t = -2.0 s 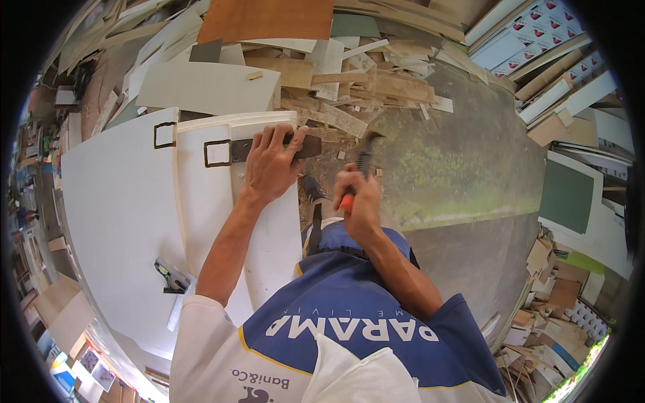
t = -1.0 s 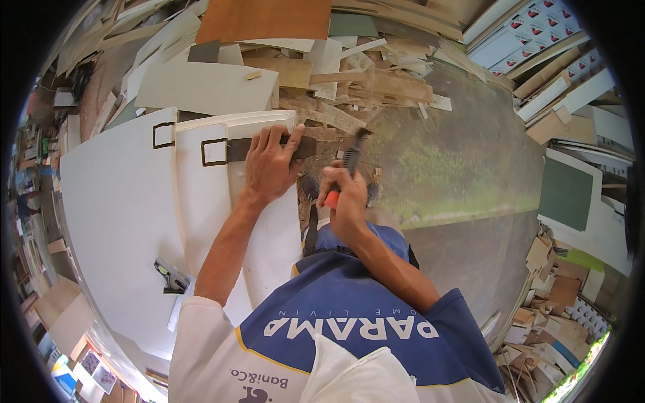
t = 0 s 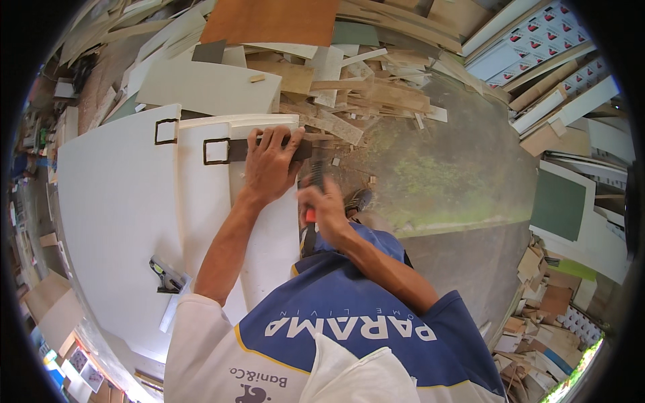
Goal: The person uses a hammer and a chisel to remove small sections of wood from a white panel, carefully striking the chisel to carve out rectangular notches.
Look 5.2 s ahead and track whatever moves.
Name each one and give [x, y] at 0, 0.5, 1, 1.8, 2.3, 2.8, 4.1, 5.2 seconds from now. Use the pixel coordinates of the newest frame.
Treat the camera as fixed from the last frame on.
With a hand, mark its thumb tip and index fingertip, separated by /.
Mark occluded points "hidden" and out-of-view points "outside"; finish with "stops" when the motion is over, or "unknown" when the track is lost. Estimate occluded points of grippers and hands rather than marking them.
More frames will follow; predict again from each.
claw hammer with black and red handle: [317, 177] [342, 164] [389, 154] [419, 92] [318, 58] [238, 87] [274, 91] [388, 97]
flat dark steel chisel blade: [270, 150] [253, 149] [307, 156] [374, 122] [344, 88] [260, 105] hidden hidden
white panel with notches: [205, 217] [205, 217] [205, 217] [205, 217] [205, 217] [232, 292] [262, 290] [268, 205]
small square wood chip: hidden [198, 155] [198, 155] [198, 155] [198, 155] [198, 155] [198, 155] [269, 140]
left hand: [300, 160]/[301, 129] [301, 157]/[299, 128] [348, 176]/[369, 142] [344, 150]/[343, 146] [294, 259]/[291, 249] [261, 359]/[263, 366] [288, 365]/[293, 370] [275, 143]/[265, 139]
right hand: [310, 181]/[315, 177] [318, 172]/[323, 167] [354, 174]/[369, 161] [406, 96]/[403, 87] [319, 58]/[305, 59] [231, 98]/[234, 94] [286, 107]/[284, 102] [385, 105]/[379, 106]

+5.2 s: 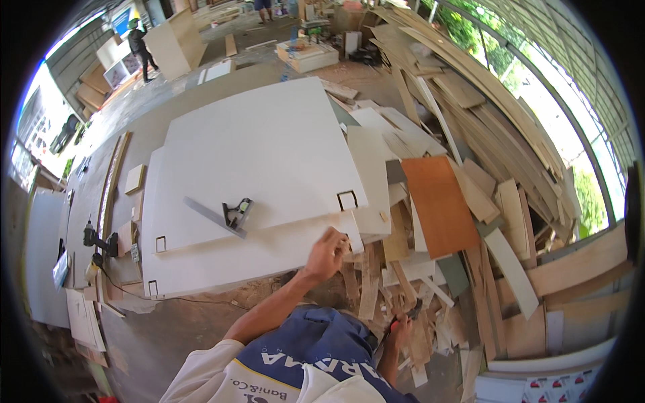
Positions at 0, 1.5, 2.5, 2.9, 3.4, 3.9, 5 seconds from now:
claw hammer with black and red handle: [407, 315] [385, 352] [372, 346] [353, 331] [352, 336] [339, 323] [351, 336]
flat dark steel chisel blade: hidden [365, 287] [355, 281] [352, 281] stops
small square wood chip: [343, 240] [280, 184] stops
left hand: [342, 244]/[343, 237] [366, 310]/[385, 293] [354, 304]/[374, 288] [348, 303]/[366, 290] [351, 293]/[358, 292] [348, 296]/[358, 292] [352, 290]/[358, 288]
right hand: [400, 316]/[397, 313] [382, 340]/[380, 340] [373, 345]/[367, 342] [346, 334]/[347, 327] [347, 336]/[346, 330] [339, 324]/[337, 322] [349, 327]/[348, 326]

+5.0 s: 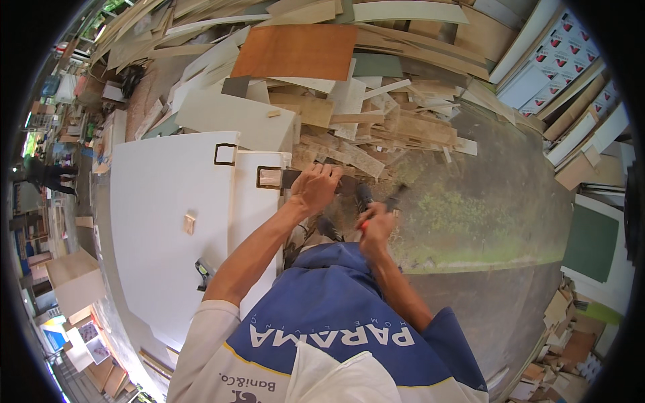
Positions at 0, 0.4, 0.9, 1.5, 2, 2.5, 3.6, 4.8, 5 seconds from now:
claw hammer with black and red handle: [384, 206] [358, 204] [374, 199] [349, 203] [386, 203] [352, 200] [361, 197] [404, 179] [420, 179]
flat dark steel chisel blade: [321, 181] [317, 183] [315, 175] [313, 176] [312, 176] [310, 177] [307, 174] [358, 177] [366, 178]
left hand: [332, 182]/[333, 174] [331, 183]/[332, 174] [329, 177]/[328, 167] [326, 178]/[325, 167] [323, 178]/[323, 168] [322, 178]/[320, 171] [318, 173]/[314, 168] [370, 187]/[375, 162] [371, 189]/[374, 155]
right hand: [373, 203]/[372, 203] [360, 207]/[359, 206] [363, 202]/[363, 200] [348, 207]/[350, 205] [360, 200]/[361, 200] [342, 207]/[342, 203] [341, 201]/[341, 201] [378, 184]/[391, 180] [388, 182]/[408, 177]

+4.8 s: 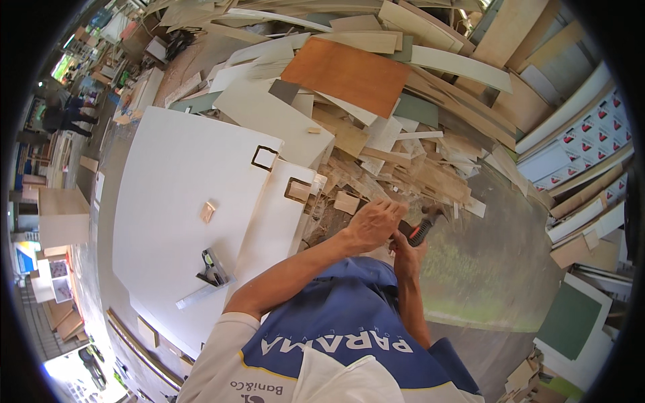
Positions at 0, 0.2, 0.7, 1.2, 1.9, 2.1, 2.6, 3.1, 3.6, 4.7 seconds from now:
claw hammer with black and red handle: [421, 230] [435, 234] [419, 201] [399, 192] [400, 185] [401, 182] [404, 184] [405, 211] [387, 215] [381, 234]
flat dark steel chisel blade: [381, 217] [389, 219] [365, 206] [346, 199] [348, 194] [350, 192] [349, 193] [346, 195] [344, 197] [341, 199]
left hand: [388, 228]/[400, 207] [389, 230]/[402, 201] [381, 221]/[386, 194] [365, 208]/[364, 190] [366, 196]/[366, 186] [365, 196]/[366, 184] [365, 190]/[364, 182] [361, 192]/[361, 182] [361, 192]/[359, 186] [356, 199]/[358, 193]
right hand: [398, 228]/[409, 227] [407, 229]/[425, 229] [387, 211]/[401, 212] [368, 201]/[382, 201] [371, 193]/[385, 193] [372, 191]/[385, 192] [392, 186]/[391, 194] [394, 218]/[392, 218] [380, 223]/[380, 224] [378, 233]/[378, 234]

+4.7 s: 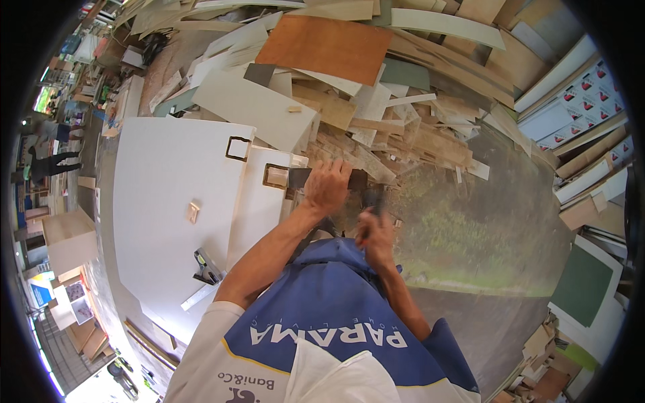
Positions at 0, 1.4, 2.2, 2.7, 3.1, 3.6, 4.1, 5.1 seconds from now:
claw hammer with black and red handle: [374, 212] [367, 216] [388, 210] [368, 205] [388, 204] [352, 203] [387, 211] [342, 214]
flat dark steel chisel blade: [326, 178] [322, 182] [323, 180] [319, 180] [318, 179] [316, 176] [317, 175] [311, 177]
left hand: [344, 177]/[344, 170] [337, 183]/[340, 175] [341, 176]/[338, 172] [337, 176]/[336, 171] [337, 174]/[335, 170] [332, 174]/[334, 164] [334, 175]/[333, 167] [328, 178]/[329, 170]
right hand: [370, 211]/[371, 212] [360, 216]/[359, 221] [370, 207]/[368, 212] [361, 207]/[361, 211] [366, 205]/[365, 207] [354, 207]/[352, 214] [368, 204]/[364, 209] [344, 214]/[342, 219]

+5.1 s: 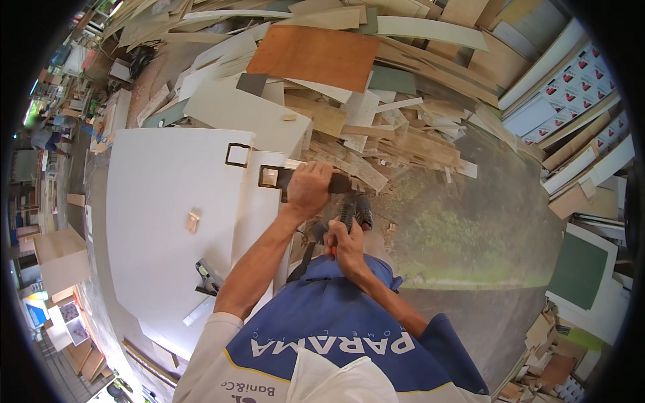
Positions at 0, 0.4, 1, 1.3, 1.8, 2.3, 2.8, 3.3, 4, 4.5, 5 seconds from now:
claw hammer with black and red handle: [346, 217] [354, 214] [353, 215] [354, 217] [340, 209] [343, 215] [348, 210] [340, 205] [351, 200] [344, 192] [415, 189]
flat dark steel chisel blade: [312, 181] [309, 182] [307, 181] [306, 180] [304, 177] [305, 176] [302, 175] [300, 174] [298, 174] [303, 171] [369, 196]
left hand: [329, 182]/[330, 174] [326, 179]/[326, 174] [321, 181]/[323, 174] [321, 183]/[324, 173] [320, 180]/[321, 172] [319, 180]/[320, 170] [314, 180]/[320, 169] [316, 178]/[317, 169] [315, 177]/[316, 168] [313, 174]/[314, 165] [381, 202]/[383, 187]
right hand: [348, 216]/[346, 221] [348, 212]/[344, 219] [344, 212]/[344, 218] [344, 212]/[342, 219] [333, 213]/[335, 220] [336, 209]/[334, 217] [338, 206]/[338, 211] [328, 206]/[330, 213] [331, 201]/[330, 214] [332, 201]/[333, 214] [381, 197]/[395, 197]

